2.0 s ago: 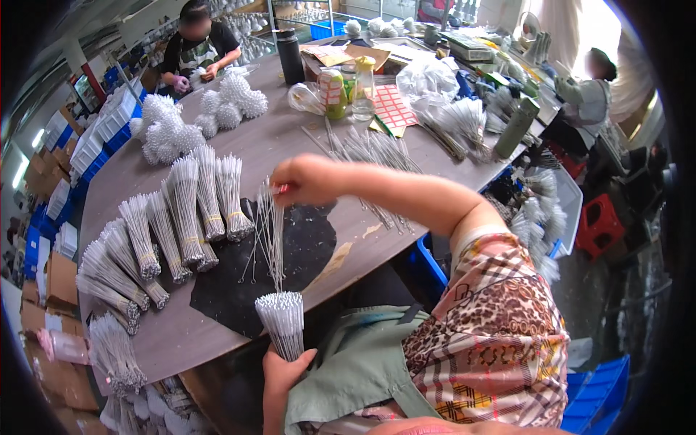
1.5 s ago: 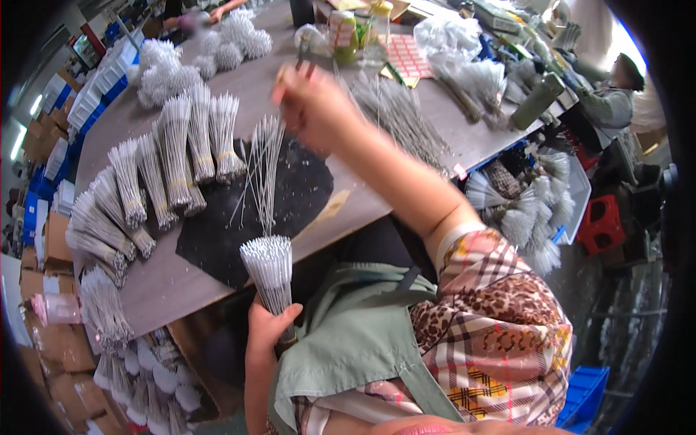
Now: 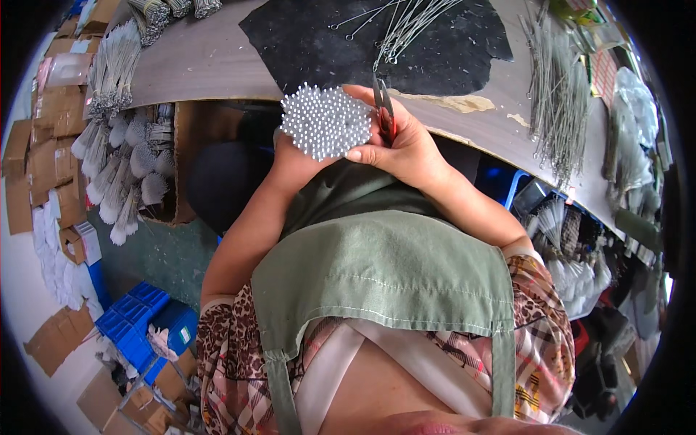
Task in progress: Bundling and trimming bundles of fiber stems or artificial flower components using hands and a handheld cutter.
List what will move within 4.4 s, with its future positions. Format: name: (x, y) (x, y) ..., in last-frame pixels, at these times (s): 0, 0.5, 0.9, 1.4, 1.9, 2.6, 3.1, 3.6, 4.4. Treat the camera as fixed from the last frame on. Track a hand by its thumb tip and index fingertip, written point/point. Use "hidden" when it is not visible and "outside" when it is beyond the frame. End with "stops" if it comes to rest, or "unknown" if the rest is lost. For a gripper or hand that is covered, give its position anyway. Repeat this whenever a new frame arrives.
bundle of white-tipped wire brushes: (325, 123) (326, 127) (324, 128) (320, 132) (322, 132) (321, 134) (321, 136) stops
red-handled thread snips: (384, 109) (409, 125) (381, 162) (375, 163) (377, 163) (383, 157) (380, 156) (376, 150) (391, 148)
left hand: (352, 144)/(344, 111) (343, 132)/(350, 115) (356, 135)/(355, 116) (352, 138)/(352, 119) (353, 135)/(353, 118) (353, 134)/(352, 120) (352, 136)/(353, 121) (350, 136)/(355, 119) (354, 133)/(345, 128)
right hand: (350, 157)/(350, 90) (415, 140)/(390, 138) (393, 166)/(383, 188) (385, 165)/(376, 182) (389, 164)/(376, 190) (395, 164)/(377, 179) (391, 158)/(374, 179) (386, 155)/(372, 174) (404, 149)/(383, 173)

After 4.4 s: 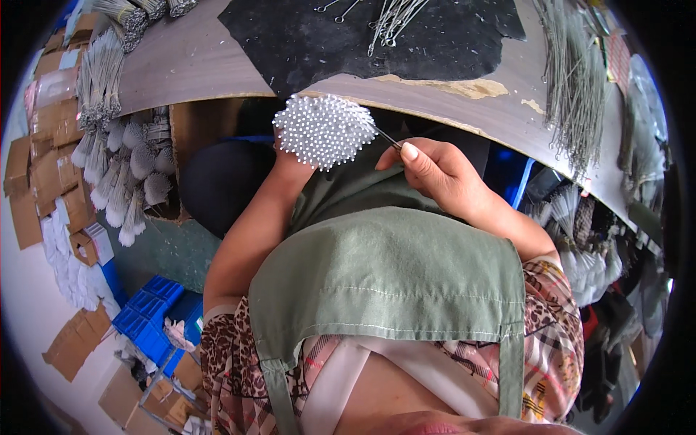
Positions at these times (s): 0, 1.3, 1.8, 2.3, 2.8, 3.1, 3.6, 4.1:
bundle of white-tipped wire brushes: (323, 130) (344, 126) (336, 134) (334, 136) (334, 134) (339, 136) (339, 165) (348, 181)
red-handled thread snips: (393, 142) (377, 174) (381, 174) (379, 175) (378, 172) (390, 157) (393, 129) (398, 159)
left hand: (354, 122)/(344, 117) (337, 125)/(329, 104) (321, 129)/(328, 109) (320, 130)/(323, 108) (321, 129)/(325, 108) (324, 130)/(329, 110) (337, 135)/(351, 132) (350, 161)/(360, 150)
right hand: (406, 146)/(385, 168) (387, 181)/(380, 190) (385, 186)/(393, 183) (383, 187)/(393, 183) (383, 187)/(391, 177) (394, 172)/(394, 166) (413, 137)/(399, 154) (412, 173)/(402, 168)

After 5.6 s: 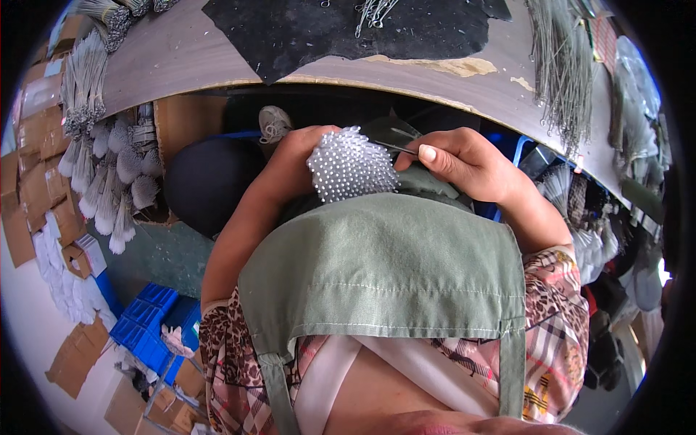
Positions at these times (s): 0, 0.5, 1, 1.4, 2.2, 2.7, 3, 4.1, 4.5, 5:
bundle of white-tipped wire brushes: (349, 165) (354, 163) (360, 161) (355, 163) (356, 162) (358, 163) (357, 162) (341, 152) (341, 151) (351, 154)
left hand: (345, 165)/(347, 141) (351, 170)/(356, 143) (346, 174)/(347, 149) (345, 166)/(348, 143) (349, 164)/(355, 141) (350, 167)/(360, 143) (352, 168)/(361, 143) (328, 142)/(340, 121) (330, 144)/(340, 123) (336, 148)/(341, 124)
right hand: (419, 154)/(404, 163) (416, 154)/(413, 184) (414, 149)/(417, 170) (412, 156)/(414, 173) (412, 148)/(422, 186) (403, 144)/(424, 181) (402, 145)/(418, 185) (415, 165)/(423, 176) (412, 162)/(419, 161) (409, 155)/(415, 157)

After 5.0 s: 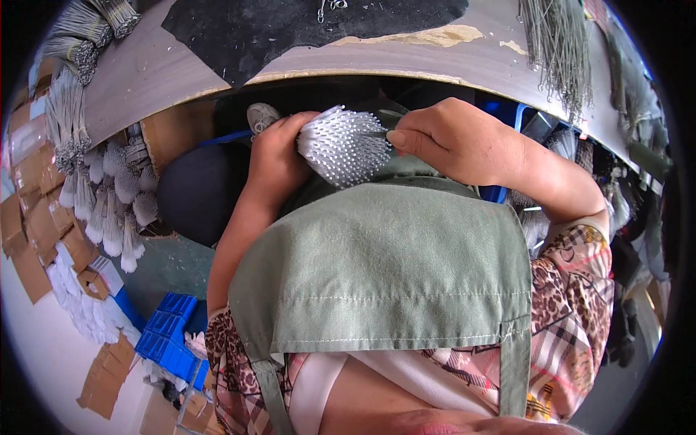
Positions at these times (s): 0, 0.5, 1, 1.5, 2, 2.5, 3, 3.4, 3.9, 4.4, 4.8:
bundle of white-tipped wire brushes: (338, 145) (334, 139) (335, 142) (335, 146) (334, 146) (334, 146) (335, 164) (330, 149) (349, 121) (344, 106) (356, 127)
red-handled thread snips: (384, 135) (377, 128) (380, 129) (374, 131) (374, 132) (372, 133) (366, 101) (362, 86) (365, 59) (362, 58) (396, 75)
left hand: (321, 140)/(323, 115) (312, 134)/(315, 112) (317, 137)/(315, 110) (319, 133)/(321, 112) (321, 140)/(319, 114) (315, 131)/(321, 113) (339, 147)/(346, 123) (334, 154)/(338, 132) (351, 174)/(343, 131) (341, 166)/(335, 127) (339, 176)/(344, 141)
right hand: (396, 140)/(405, 140) (391, 132)/(398, 134) (395, 134)/(399, 133) (384, 131)/(397, 143) (387, 133)/(398, 143) (381, 132)/(399, 148) (360, 143)/(352, 129) (351, 133)/(347, 121) (352, 121)/(358, 95) (355, 113)/(362, 85) (368, 125)/(383, 113)

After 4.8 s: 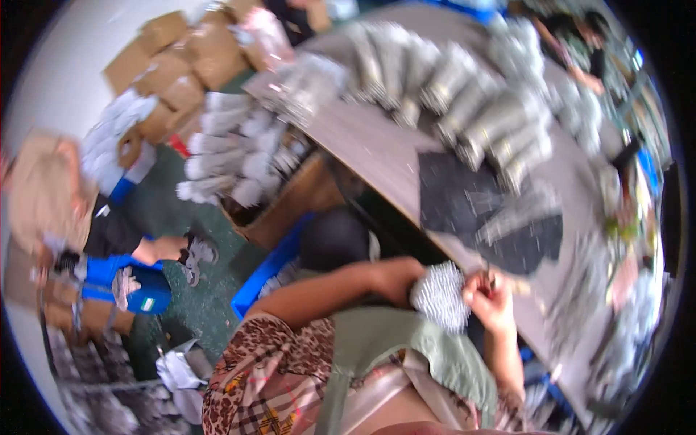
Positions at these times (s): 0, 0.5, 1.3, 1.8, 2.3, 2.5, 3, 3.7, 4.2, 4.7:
bundle of white-tipped wire brushes: (442, 296) (420, 301) (420, 305) (409, 309) (428, 300) (427, 296) (426, 298) (432, 306) (424, 304) (404, 295)
red-handled thread snips: (488, 282) (472, 281) (461, 282) (490, 253) (494, 264) (491, 262) (482, 257) (484, 259) (502, 256) (469, 259)
left hand: (411, 313)/(429, 299) (416, 301)/(427, 294) (414, 306)/(429, 287) (417, 297)/(432, 276) (417, 298)/(450, 269) (411, 293)/(451, 268) (406, 293)/(449, 271) (418, 310)/(449, 276) (414, 281)/(427, 273) (410, 288)/(420, 267)
right hand: (463, 294)/(471, 294) (457, 288)/(451, 285) (447, 294)/(449, 289) (471, 261)/(464, 260) (474, 265)/(472, 260) (472, 265)/(471, 261) (474, 259)/(476, 257) (465, 266)/(467, 262) (477, 261)/(475, 259) (438, 274)/(440, 267)

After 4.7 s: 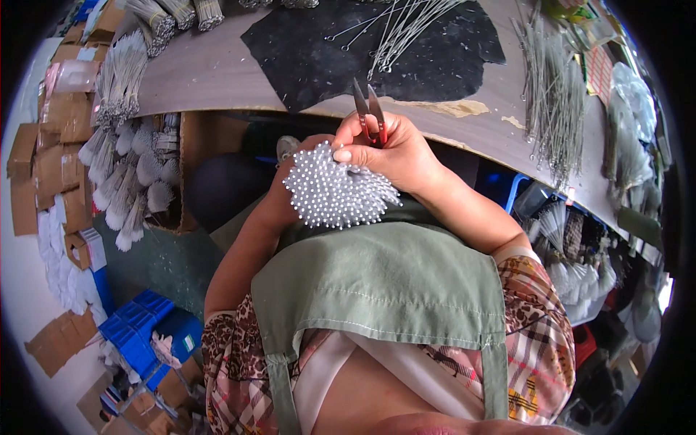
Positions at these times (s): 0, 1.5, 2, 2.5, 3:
bundle of white-tipped wire brushes: (338, 188) (337, 176) (353, 186) stops
red-handled thread snips: (371, 114) (408, 119) (414, 151) (419, 161) (411, 166)
left hand: (340, 178)/(338, 147) (331, 173)/(337, 154) (336, 209)/(352, 170) (336, 207)/(356, 169) (335, 210)/(352, 174)
right hand: (340, 157)/(338, 147) (399, 127)/(384, 149) (434, 162)/(429, 135) (432, 166)/(439, 147) (425, 170)/(444, 152)

